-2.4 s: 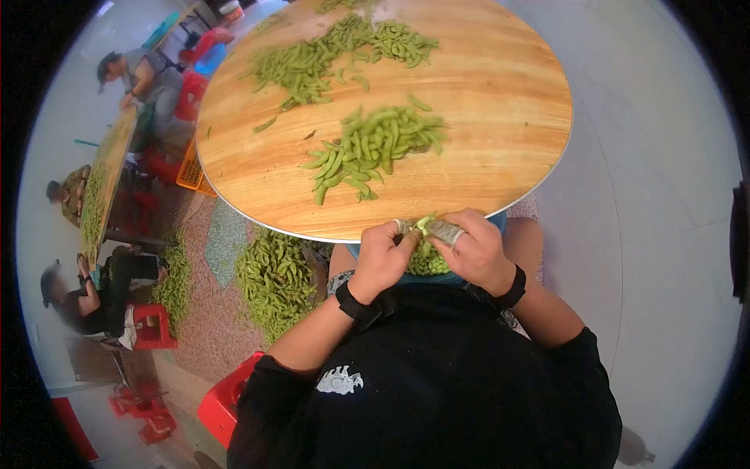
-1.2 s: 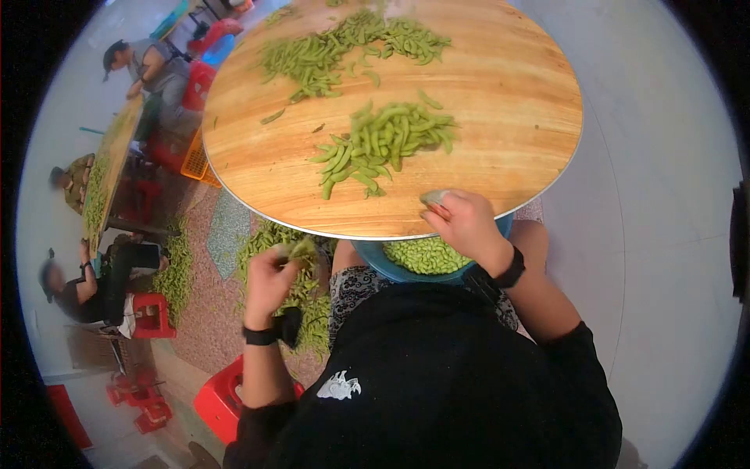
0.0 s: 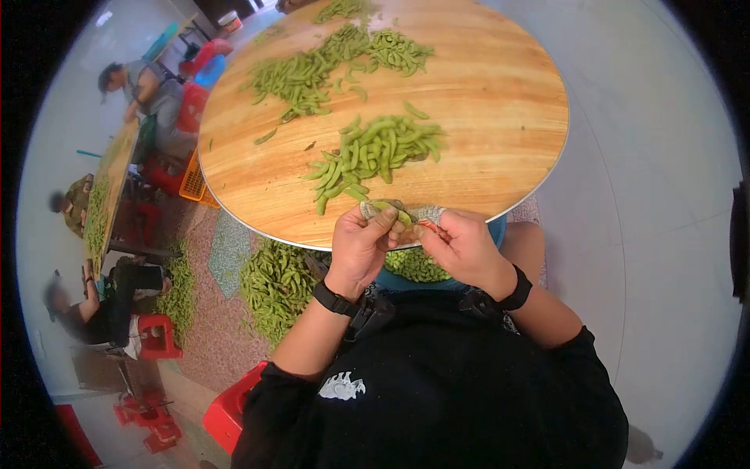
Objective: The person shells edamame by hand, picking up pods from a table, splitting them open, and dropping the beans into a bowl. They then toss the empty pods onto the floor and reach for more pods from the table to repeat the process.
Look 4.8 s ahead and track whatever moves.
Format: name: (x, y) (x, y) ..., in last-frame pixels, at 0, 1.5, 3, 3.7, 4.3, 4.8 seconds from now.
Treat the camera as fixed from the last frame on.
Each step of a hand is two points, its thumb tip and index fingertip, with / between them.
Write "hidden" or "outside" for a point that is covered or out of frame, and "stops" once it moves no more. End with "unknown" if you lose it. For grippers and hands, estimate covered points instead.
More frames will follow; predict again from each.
green edamame pod: (394, 212) (404, 238) (401, 239) hidden hidden hidden
left hand: (389, 208)/(396, 208) (404, 243)/(405, 230) (398, 240)/(402, 237) (304, 294)/(294, 287) (336, 203)/(322, 178) (344, 222)/(347, 212)
right hand: (422, 233)/(438, 236) (406, 246)/(414, 243) (414, 244)/(413, 224) (434, 272)/(437, 269) (468, 277)/(471, 277) (448, 272)/(458, 268)

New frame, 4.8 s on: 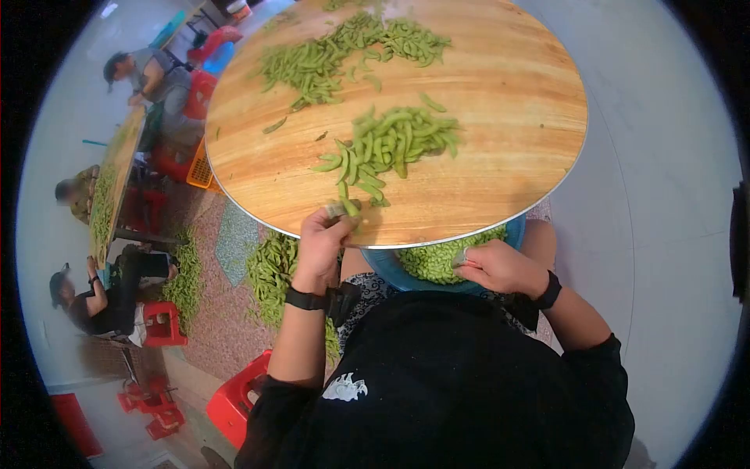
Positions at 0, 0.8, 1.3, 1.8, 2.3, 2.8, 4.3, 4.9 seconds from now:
green edamame pod: (349, 208) (416, 221) (417, 246) (423, 234) (435, 247) (434, 241) (392, 293) (373, 280)
left hand: (357, 219)/(359, 209) (399, 222)/(406, 210) (411, 248)/(415, 236) (426, 240)/(427, 227) (436, 251)/(438, 239) (430, 231)/(438, 243) (387, 291)/(393, 285) (372, 279)/(376, 272)
right hand: (463, 274)/(473, 270) (436, 239)/(447, 237) (448, 257)/(449, 263) (444, 243)/(451, 249) (452, 243)/(457, 257) (441, 242)/(455, 239) (530, 228)/(539, 230) (466, 254)/(472, 242)

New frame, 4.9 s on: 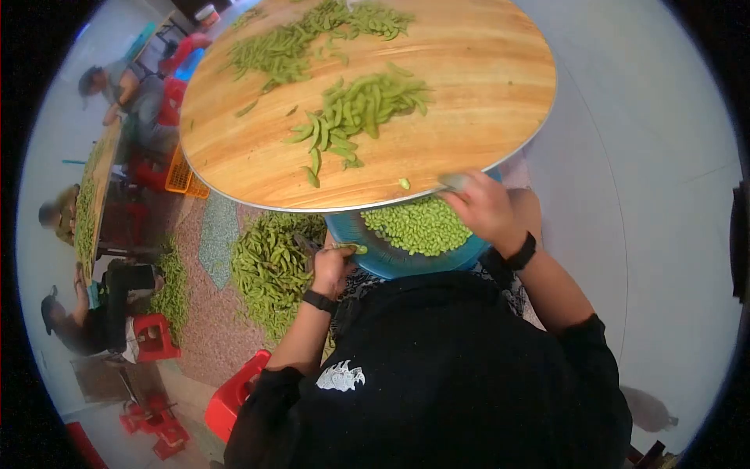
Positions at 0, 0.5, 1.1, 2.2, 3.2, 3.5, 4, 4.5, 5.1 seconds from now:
green edamame pod: (354, 249) (300, 271) hidden hidden hidden hidden hidden hidden hidden
green edamame pod: hidden hidden (340, 148) (420, 196) hidden hidden hidden hidden hidden
green edamame pod: hidden hidden hidden hidden (340, 135) (354, 149) (394, 159) (411, 178) (411, 195)
left hand: (352, 247)/(356, 241) (304, 272)/(309, 266) (322, 186)/(322, 179) (405, 192)/(407, 188) (328, 189)/(343, 182) (351, 158)/(353, 159) (382, 153)/(391, 152) (402, 179)/(404, 174) (404, 194)/(408, 186)
right hand: (445, 197)/(449, 185) (421, 203)/(428, 196) (352, 153)/(355, 145) (435, 195)/(434, 200) (351, 146)/(354, 138) (378, 162)/(382, 147) (421, 178)/(431, 180) (427, 179)/(429, 194) (421, 188)/(414, 193)

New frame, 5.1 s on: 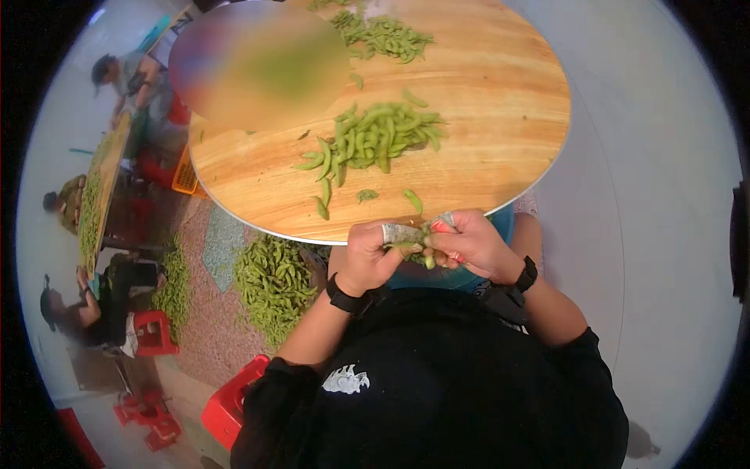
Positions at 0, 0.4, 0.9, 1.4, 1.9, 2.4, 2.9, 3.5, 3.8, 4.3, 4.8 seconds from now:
green edamame pod: (420, 244) (354, 245) hidden hidden hidden hidden hidden hidden hidden hidden hidden
green edamame pod: (414, 200) (414, 200) (414, 200) (392, 207) (410, 228) (412, 243) hidden hidden hidden hidden hidden
green edamame pod: (321, 208) (321, 208) (321, 208) (321, 208) (321, 208) (321, 208) (321, 208) (316, 200) (339, 209) (406, 200) (420, 219)
left hand: (412, 243)/(417, 237) (347, 230)/(360, 223) (385, 232)/(373, 210) (384, 200)/(388, 201) (393, 220)/(392, 216) (400, 244)/(398, 237) (296, 219)/(293, 216) (284, 208)/(286, 206) (327, 204)/(332, 199) (393, 191)/(395, 185) (413, 208)/(416, 203)
right hand: (429, 238)/(422, 240) (432, 217)/(442, 205) (402, 194)/(401, 190) (422, 216)/(431, 228) (424, 225)/(425, 237) (432, 240)/(432, 246) (339, 229)/(349, 217) (314, 215)/(321, 203) (353, 212)/(368, 206) (429, 216)/(448, 213) (436, 221)/(448, 225)

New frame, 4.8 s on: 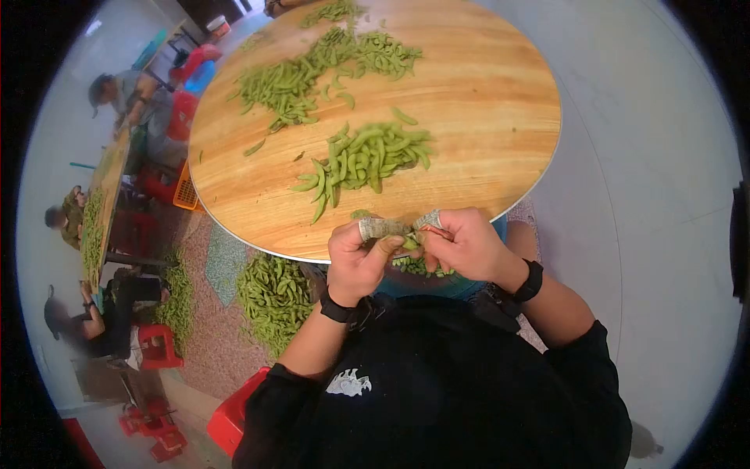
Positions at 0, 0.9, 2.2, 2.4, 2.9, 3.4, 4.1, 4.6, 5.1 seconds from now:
green edamame pod: hidden hidden (394, 210) (397, 213) (399, 224) (400, 225) (422, 239) (425, 238) (429, 247)
left hand: (399, 232)/(403, 228) (404, 241)/(410, 235) (386, 204)/(394, 199) (384, 206)/(392, 202) (391, 218)/(395, 211) (392, 223)/(401, 217) (417, 239)/(424, 243) (418, 248)/(418, 242) (425, 259)/(430, 244)
right hand: (422, 243)/(435, 246) (417, 253)/(421, 238) (421, 225)/(430, 225) (424, 232)/(444, 233) (424, 239)/(441, 239) (426, 237)/(444, 242) (430, 249)/(429, 259) (435, 238)/(434, 223) (437, 234)/(436, 226)

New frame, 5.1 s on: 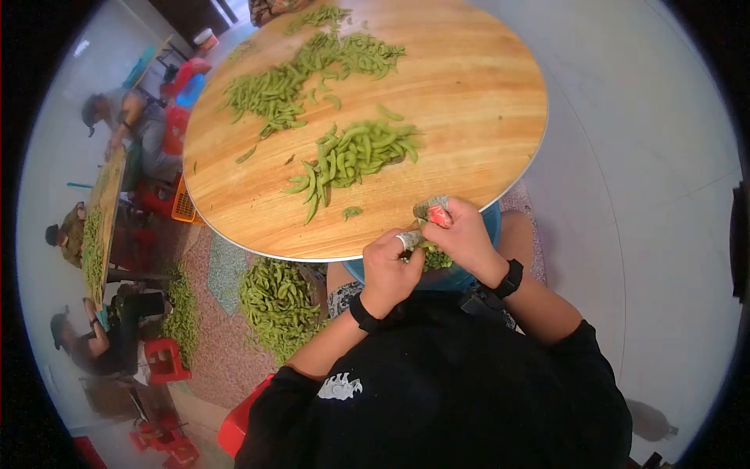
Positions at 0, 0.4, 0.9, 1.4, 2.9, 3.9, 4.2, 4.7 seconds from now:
green edamame pod: (420, 237) (417, 239) (393, 240) (398, 253) hidden hidden hidden hidden
green edamame pod: hidden hidden hidden hidden (396, 200) (398, 213) (407, 226) (403, 236)
left hand: (417, 249)/(420, 234) (409, 244)/(411, 237) (390, 237)/(387, 239) (394, 237)/(392, 236) (379, 198)/(390, 189) (404, 220)/(404, 214) (404, 228)/(408, 231) (402, 242)/(402, 250)
right hand: (426, 224)/(425, 216) (431, 238)/(426, 226) (411, 265)/(416, 249) (411, 254)/(417, 241) (426, 213)/(448, 218) (424, 219)/(441, 224) (423, 237)/(425, 243) (415, 240)/(414, 225)

